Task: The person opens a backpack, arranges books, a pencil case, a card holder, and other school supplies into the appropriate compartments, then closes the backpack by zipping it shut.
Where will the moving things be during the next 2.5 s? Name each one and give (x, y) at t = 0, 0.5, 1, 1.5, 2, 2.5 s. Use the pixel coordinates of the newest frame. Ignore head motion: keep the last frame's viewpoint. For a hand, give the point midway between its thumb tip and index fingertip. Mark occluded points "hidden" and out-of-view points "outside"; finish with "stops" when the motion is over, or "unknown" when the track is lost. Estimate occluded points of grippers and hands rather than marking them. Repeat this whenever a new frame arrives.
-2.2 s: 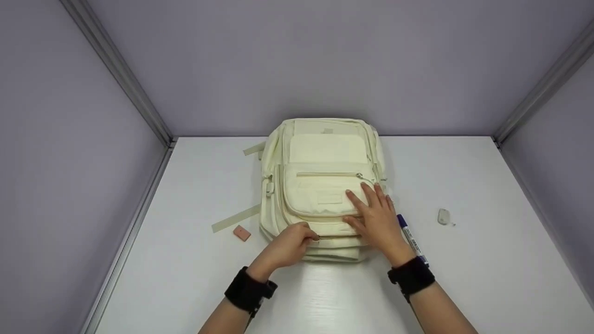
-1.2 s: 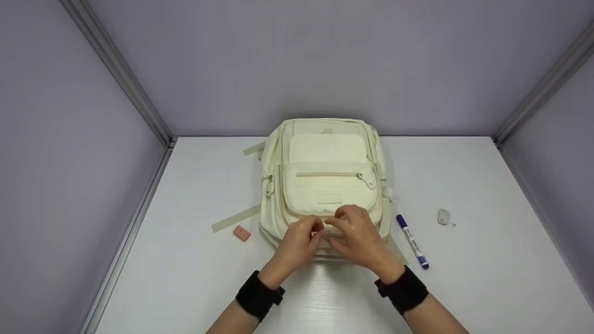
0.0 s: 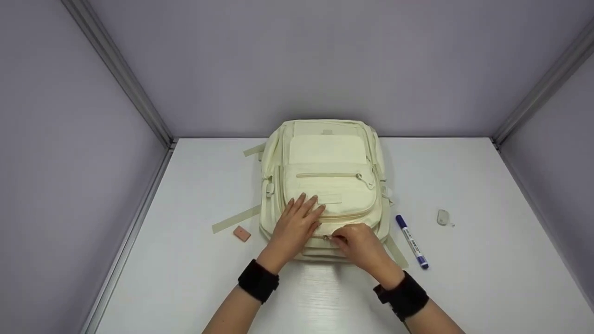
right hand: (332, 237) (345, 239) (368, 234) (386, 221) (391, 202) unknown

